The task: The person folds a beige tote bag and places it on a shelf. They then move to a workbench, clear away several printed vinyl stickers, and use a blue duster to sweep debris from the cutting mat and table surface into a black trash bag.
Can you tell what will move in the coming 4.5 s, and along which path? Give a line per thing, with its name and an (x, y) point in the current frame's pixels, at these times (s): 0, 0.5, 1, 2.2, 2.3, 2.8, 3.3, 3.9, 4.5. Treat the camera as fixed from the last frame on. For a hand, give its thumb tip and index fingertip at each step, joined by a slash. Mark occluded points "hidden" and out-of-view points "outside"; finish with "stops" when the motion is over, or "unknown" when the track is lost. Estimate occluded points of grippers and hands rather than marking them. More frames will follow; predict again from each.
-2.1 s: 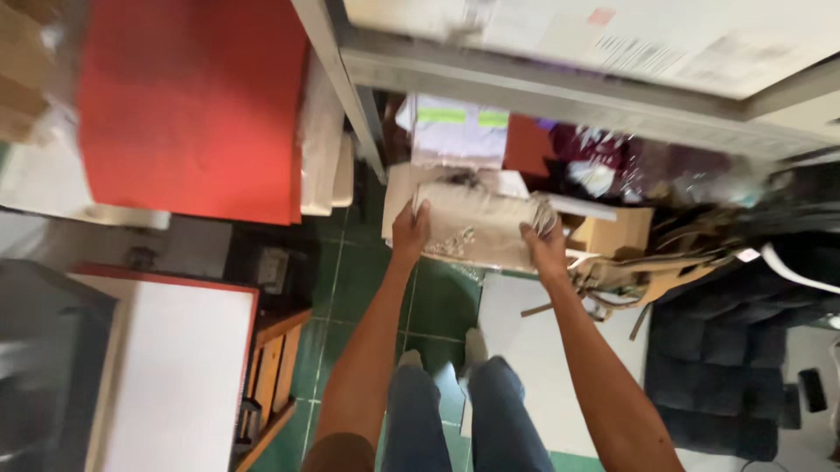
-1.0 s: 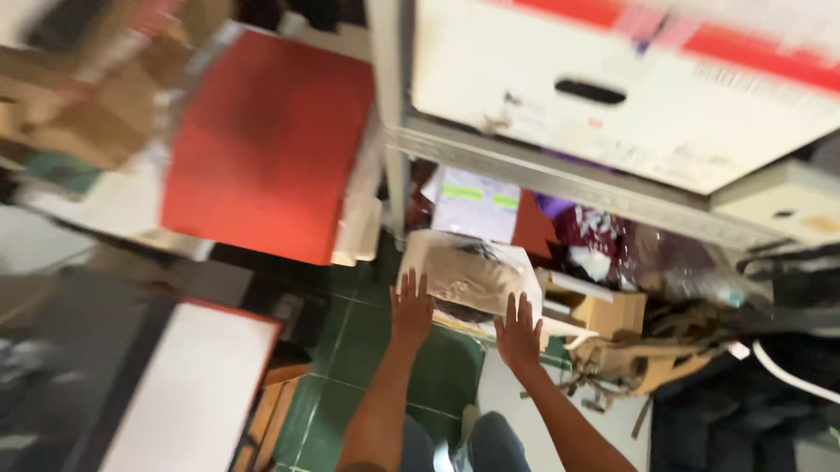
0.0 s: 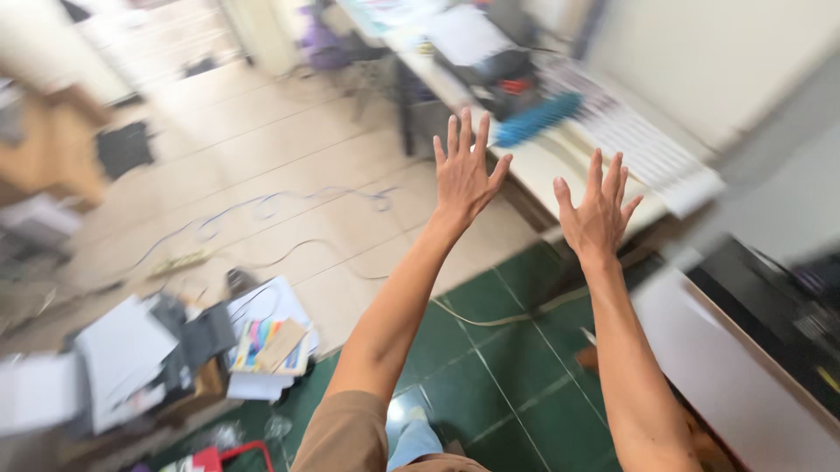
Misfits skull sticker: hidden (398, 12) (398, 12) (398, 12) (398, 12) (410, 22) outside outside (406, 0)
left hand: (510, 155)/(485, 109) (329, 145)/(294, 122) (363, 72)/(340, 52) (387, 6)/outside (387, 18)/(386, 3) (395, 23)/(399, 15) outside outside (398, 3)/(404, 10)
right hand: (556, 185)/(601, 152) (364, 140)/(383, 104) (391, 77)/(410, 53) (408, 20)/(427, 16) (411, 18)/(431, 18) (419, 25)/(438, 29) (413, 6)/(418, 5) outside outside/(428, 4)

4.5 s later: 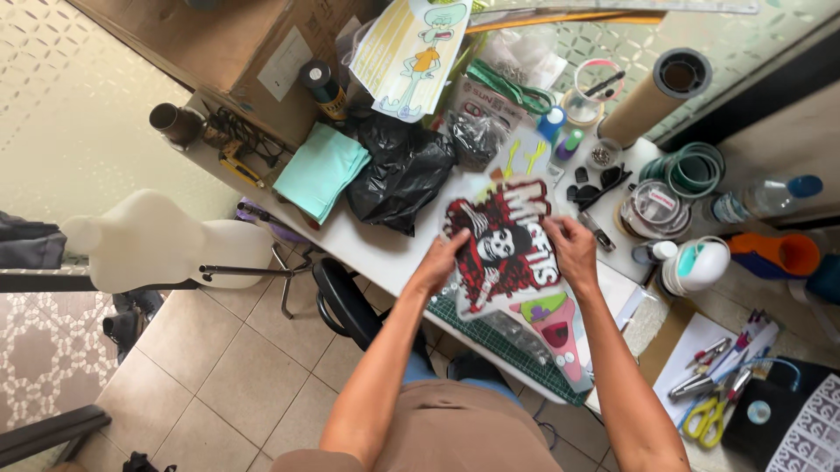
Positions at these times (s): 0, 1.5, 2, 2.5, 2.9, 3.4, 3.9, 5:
Misfits skull sticker: (501, 244) (409, 72) (401, 78) (405, 88) stops
green zombie sticker: hidden (577, 301) (577, 301) (577, 301) (573, 300) (604, 304) (508, 235) (459, 254)
pink Patrick sticker: (554, 330) (554, 330) (554, 330) (554, 330) (554, 330) (554, 330) (564, 330) (450, 324)
blue lighter: (556, 265) (556, 265) (556, 265) (556, 265) (556, 265) (556, 265) (556, 265) (546, 284)
left hand: (466, 233)/(475, 230) (391, 37)/(381, 7) (418, 136)/(415, 108) (480, 267)/(486, 251) (489, 366)/(498, 354) (542, 341)/(536, 320) (486, 239)/(492, 248) (439, 248)/(449, 247)
right hand: (546, 222)/(542, 223) (456, 67)/(461, 75) (463, 119)/(468, 119) (589, 327)/(618, 321) (561, 309)/(619, 301) (598, 310)/(610, 307) (568, 314)/(607, 303) (528, 275)/(542, 264)

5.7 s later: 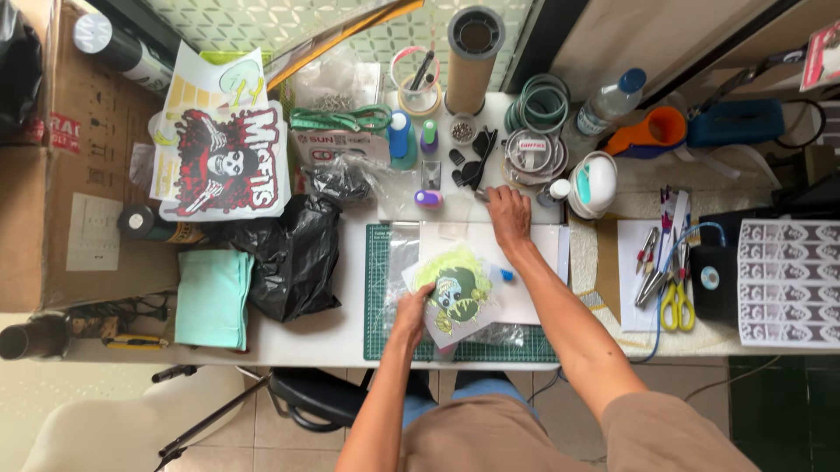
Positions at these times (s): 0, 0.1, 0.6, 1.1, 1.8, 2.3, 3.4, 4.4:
green zombie sticker: (453, 291) (458, 291) (461, 287) (466, 289) stops
pink Patrick sticker: (446, 349) (451, 348) (466, 341) (469, 342) stops
dark metal stapler: (486, 195) (486, 198) (509, 166) (512, 89) (513, 91) (509, 94) hidden (505, 127)
left hand: (434, 278)/(438, 279) (440, 280)/(443, 279) (445, 285)/(448, 286) (447, 287)/(452, 287) (449, 289)/(453, 292) stops
right hand: (483, 201)/(482, 178) (485, 205)/(483, 187) (508, 161)/(511, 153) (504, 87)/(512, 70) (503, 93)/(517, 76) (502, 97)/(510, 77) (503, 101)/(506, 99) (463, 195)/(480, 175)

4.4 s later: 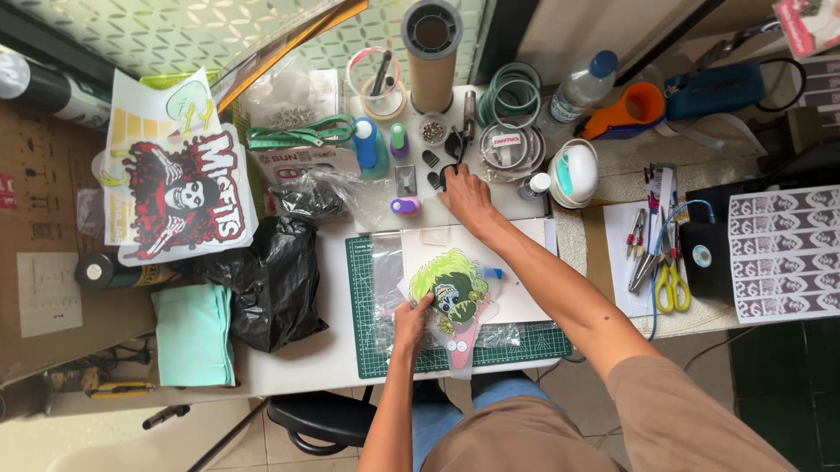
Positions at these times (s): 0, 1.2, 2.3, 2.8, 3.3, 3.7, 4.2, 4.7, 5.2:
green zombie sticker: (450, 291) (447, 292) (471, 293) stops
black sunglasses: (457, 148) (601, 173) (609, 175) stops
small black clip: (430, 157) (430, 157) (430, 157) (430, 157) (435, 151) (440, 166) (435, 172) (445, 161) (437, 131)
small black clip: (434, 180) (434, 180) (434, 180) (434, 180) (438, 164) (450, 173) (447, 161) (444, 148) (440, 135)
clear plastic card: (434, 226) (434, 226) (432, 225) (475, 209) (479, 211) (483, 212) stops
left hand: (432, 292)/(434, 294) (424, 292)/(425, 295) (432, 276)/(417, 260) (427, 272)/(425, 262) (410, 287)/(408, 276) (406, 292)/(404, 279) (405, 299)/(405, 288) (408, 297)/(408, 286) (408, 290)/(407, 278)
right hand: (434, 192)/(449, 170) (590, 204)/(604, 178) (425, 238)/(439, 185) (479, 205)/(486, 172) (428, 164)/(434, 146) (439, 167)/(447, 154) (425, 170)/(430, 148) (435, 164)/(437, 146) (419, 164)/(419, 159)

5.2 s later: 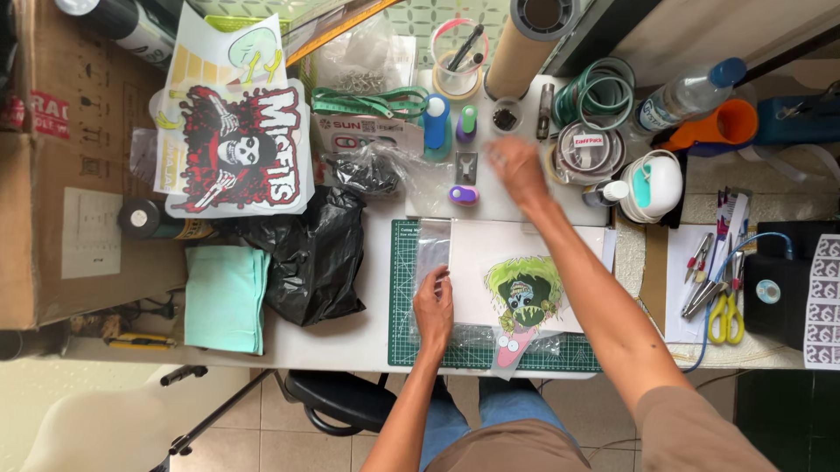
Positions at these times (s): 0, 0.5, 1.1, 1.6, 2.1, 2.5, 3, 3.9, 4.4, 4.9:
green zombie sticker: (525, 292) (525, 292) (525, 292) (525, 295) (615, 263) (510, 309) (445, 324) (399, 312) (227, 126) (252, 125)
pink Patrick sticker: (511, 346) (511, 346) (511, 346) (513, 348) (584, 317) (513, 355) (447, 392) (421, 371) (248, 215) (267, 198)
blue lighter: (530, 273) (530, 273) (530, 273) (530, 273) (530, 273) (531, 267) (531, 259) (532, 163) stops
small grey packet: (466, 168) (513, 153) stops
small purple bottle: (463, 194) (470, 197) (471, 145) (485, 151) stops
left hand: (447, 279)/(446, 267) (457, 204)/(466, 180) (484, 156)/(487, 151) (453, 281)/(447, 274) (477, 309)/(471, 296) (495, 313)/(493, 296) (431, 335)/(434, 326) (395, 320)/(404, 308) (222, 129)/(214, 111) (239, 203)/(237, 206)
right hand: (482, 151)/(483, 145) (508, 161)/(508, 153) (566, 226)/(567, 211) (542, 283)/(559, 262) (647, 237)/(649, 229) (526, 284)/(525, 274) (525, 265)/(529, 246) (487, 181)/(493, 169) (278, 123)/(289, 93) (291, 112)/(311, 87)

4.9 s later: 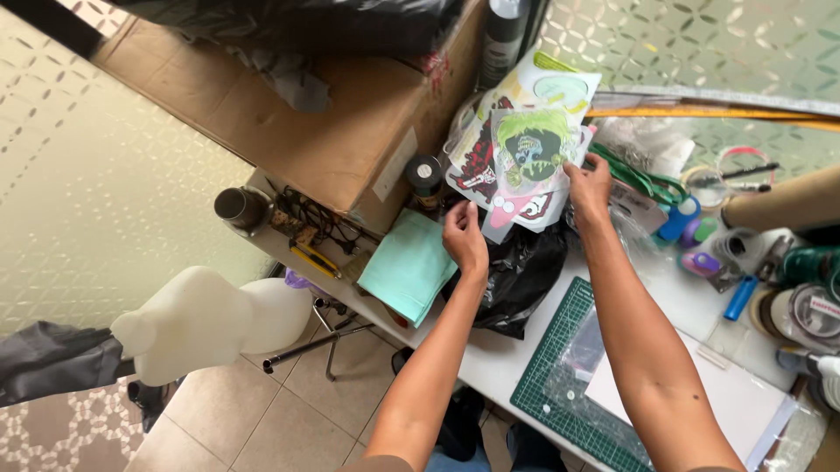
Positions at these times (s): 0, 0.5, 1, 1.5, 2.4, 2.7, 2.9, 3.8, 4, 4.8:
Misfits skull sticker: (492, 170) (506, 176) (520, 182) (518, 174) (531, 198) stops
green zombie sticker: (532, 148) (546, 152) (565, 151) (567, 147) (565, 159) stops
pink Patrick sticker: (507, 208) (531, 217) (540, 220) (535, 210) (539, 219) stops
Squidward print sheet: (549, 89) (558, 88) (582, 90) (585, 86) (658, 173) (696, 219) stops
white paper in plastic sleeve: (696, 400) (696, 400) (696, 400) (696, 400) (681, 398) (680, 398) (678, 400) (664, 435) (677, 414) (661, 430)
left hand: (471, 199)/(461, 199) (505, 208)/(505, 208) (507, 200)/(517, 206) (506, 178)/(519, 189) (601, 372)/(587, 349) (604, 371)/(586, 340) (608, 360)/(585, 336) (593, 397)/(585, 382) (610, 372)/(594, 354) (579, 395)/(576, 384)
right hand: (561, 153)/(583, 142) (575, 159)/(576, 145) (587, 156)/(582, 154) (589, 147)/(586, 143) (752, 450)/(766, 443) (733, 440)/(766, 434) (740, 439)/(756, 431) outside/(721, 467) (722, 449)/(748, 442) outside

